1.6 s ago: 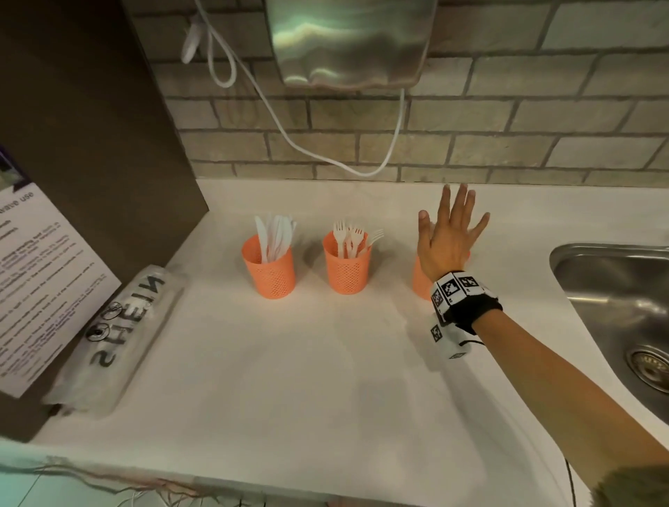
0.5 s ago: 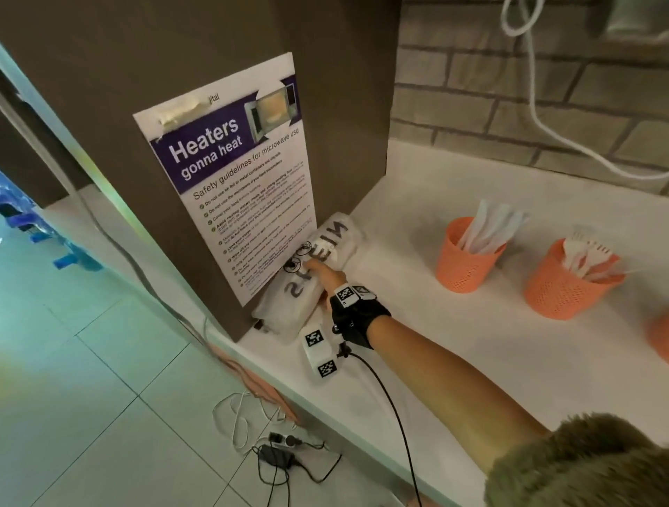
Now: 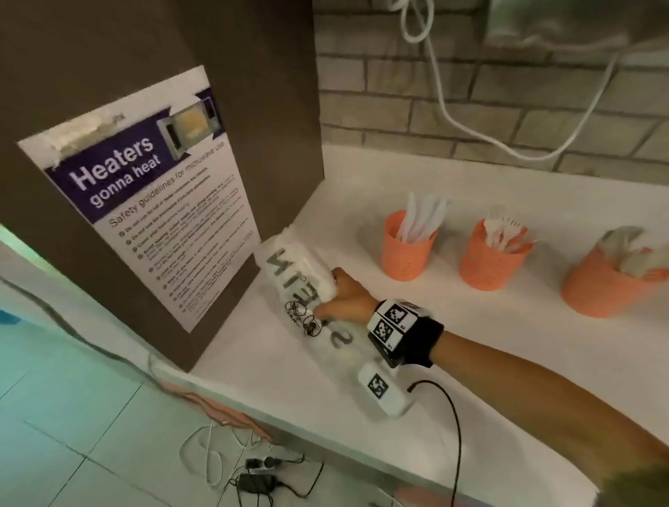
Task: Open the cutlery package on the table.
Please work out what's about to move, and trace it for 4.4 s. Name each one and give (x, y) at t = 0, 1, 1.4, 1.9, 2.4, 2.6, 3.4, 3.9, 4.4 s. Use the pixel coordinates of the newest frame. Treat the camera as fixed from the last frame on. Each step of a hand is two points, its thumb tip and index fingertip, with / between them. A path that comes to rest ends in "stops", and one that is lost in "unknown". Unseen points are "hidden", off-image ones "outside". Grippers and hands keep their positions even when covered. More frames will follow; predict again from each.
clear SHEIN zip bag: hidden hidden hidden hidden hidden (582, 330) (571, 324) (636, 394) (641, 432)

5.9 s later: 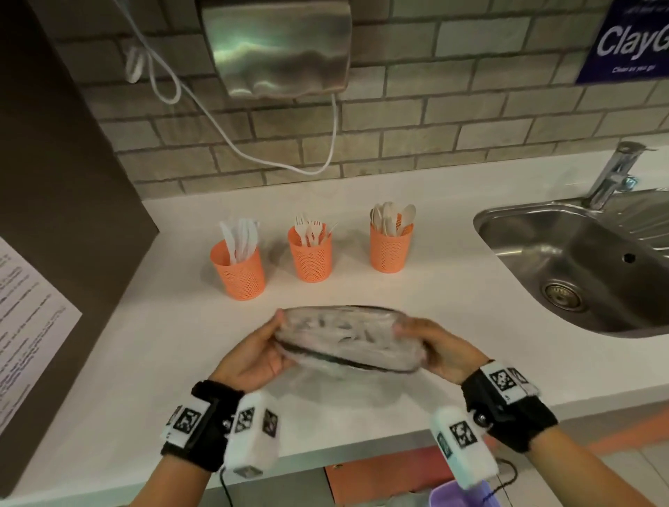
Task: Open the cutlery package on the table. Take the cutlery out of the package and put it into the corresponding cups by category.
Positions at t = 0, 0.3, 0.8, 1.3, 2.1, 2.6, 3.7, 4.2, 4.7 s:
clear SHEIN zip bag: (348, 340) (345, 337) (353, 338) (346, 343) (342, 349) (343, 352) (334, 345) stops
left hand: (292, 311)/(313, 321) (295, 309)/(322, 329) (285, 335)/(300, 331) (327, 370)/(345, 371) (300, 392)/(319, 368) (301, 376)/(288, 372) unknown
right hand: (387, 332)/(373, 325) (401, 304)/(389, 307) (395, 330)/(375, 313) (366, 373)/(350, 367) (361, 364)/(344, 344) (356, 371)/(358, 340) unknown

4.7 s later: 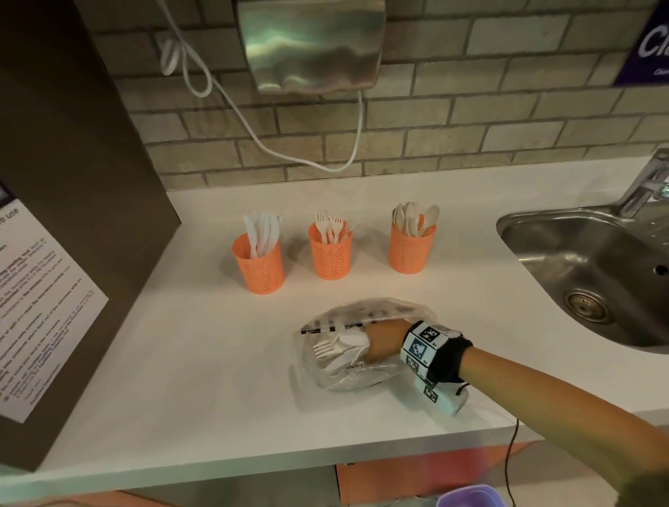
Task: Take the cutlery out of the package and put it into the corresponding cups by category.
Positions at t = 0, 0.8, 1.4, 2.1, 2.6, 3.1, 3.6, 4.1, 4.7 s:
clear SHEIN zip bag: (355, 345) (355, 345) (354, 341) (384, 341) stops
bundle of mixed white plastic cutlery: hidden hidden (359, 297) (402, 221) (397, 259) (394, 252) (397, 274) (402, 279) (397, 284)

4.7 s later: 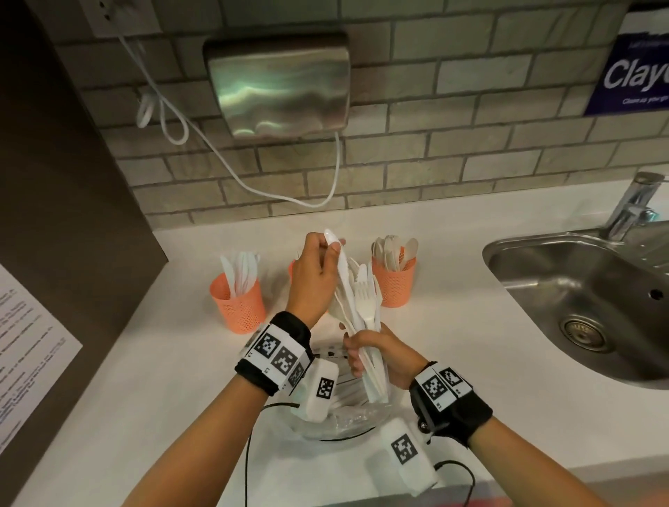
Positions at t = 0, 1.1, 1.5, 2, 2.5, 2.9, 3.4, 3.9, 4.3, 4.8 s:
bundle of mixed white plastic cutlery: (366, 326) (362, 304) (364, 306) (368, 304) (365, 309) (364, 311) (367, 307) (368, 313) (379, 309) (360, 314)
bunch of white plastic knives: (341, 270) (311, 261) (316, 268) (345, 280) (334, 265) (296, 260) (338, 284) (336, 273) (300, 284) (320, 299)
left hand: (337, 243)/(338, 249) (339, 267)/(338, 265) (336, 271)/(332, 274) (368, 285)/(357, 295) (338, 251)/(340, 257) (285, 230)/(291, 231) (366, 286)/(359, 287) (334, 253)/(336, 260) (301, 239)/(305, 256) (349, 281)/(366, 291)
right hand: (345, 345)/(346, 342) (339, 323)/(343, 301) (336, 308)/(343, 308) (347, 314)/(345, 293) (344, 323)/(346, 301) (346, 322)/(347, 307) (348, 316)/(350, 288) (349, 324)/(354, 297) (355, 320)/(367, 317) (339, 325)/(336, 316)

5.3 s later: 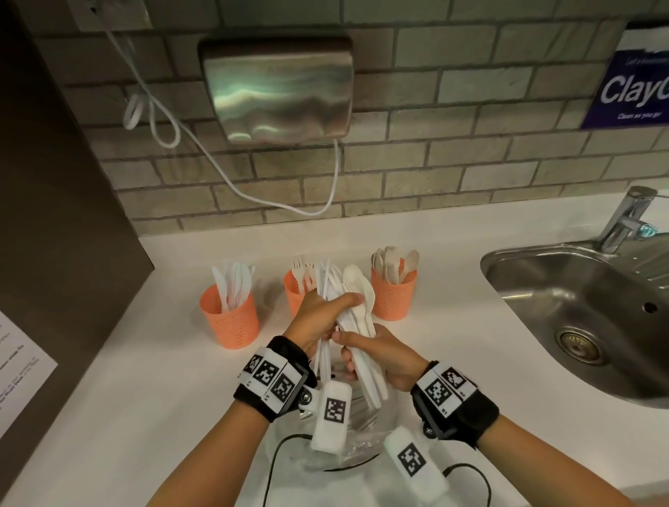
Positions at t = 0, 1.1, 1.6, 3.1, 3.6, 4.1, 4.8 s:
bundle of mixed white plastic cutlery: (361, 332) (381, 332) (385, 339) (382, 330) (376, 337) (377, 336) (384, 331)
bunch of white plastic knives: (324, 319) (324, 302) (310, 308) (336, 315) (320, 277) (324, 280) (297, 299)
left hand: (362, 296)/(359, 297) (336, 273)/(340, 279) (303, 270)/(315, 279) (340, 284)/(352, 293) (344, 274)/(347, 279) (332, 273)/(332, 278) (299, 265)/(308, 270)
right hand: (332, 335)/(331, 337) (362, 317)/(358, 334) (361, 329)/(359, 339) (357, 322)/(350, 335) (349, 331)/(344, 333) (360, 324)/(347, 331) (368, 320)/(367, 334)

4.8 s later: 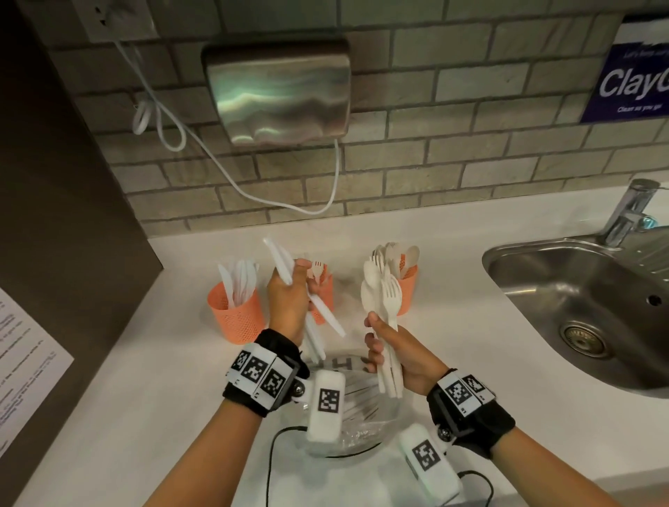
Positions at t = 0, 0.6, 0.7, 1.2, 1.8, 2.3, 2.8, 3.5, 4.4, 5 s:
bundle of mixed white plastic cutlery: (384, 322) (379, 326) (379, 326) (382, 329) (381, 321) (377, 309) (370, 302) (363, 301) (359, 309) (364, 311)
bunch of white plastic knives: (299, 293) (332, 293) (330, 289) (321, 293) (330, 305) (192, 216) (206, 256) (232, 283) (220, 283) hidden
white plastic fork: hidden hidden hidden hidden hidden hidden hidden hidden (363, 296) (299, 280)
left hand: (301, 261)/(310, 265) (368, 290)/(362, 290) (364, 286)/(348, 280) (356, 283)/(345, 284) (339, 280)/(346, 286) (206, 187)/(212, 208) (221, 237)/(225, 257) (230, 267)/(230, 261) (364, 299)/(345, 306) (313, 269)/(316, 269)
right hand: (367, 312)/(367, 325) (359, 325)/(350, 324) (361, 327)/(352, 325) (364, 316)/(359, 336) (354, 310)/(340, 327) (352, 299)/(360, 313) (349, 298)/(355, 308) (343, 302)/(350, 311) (344, 309)/(338, 307) (352, 328)/(351, 323)

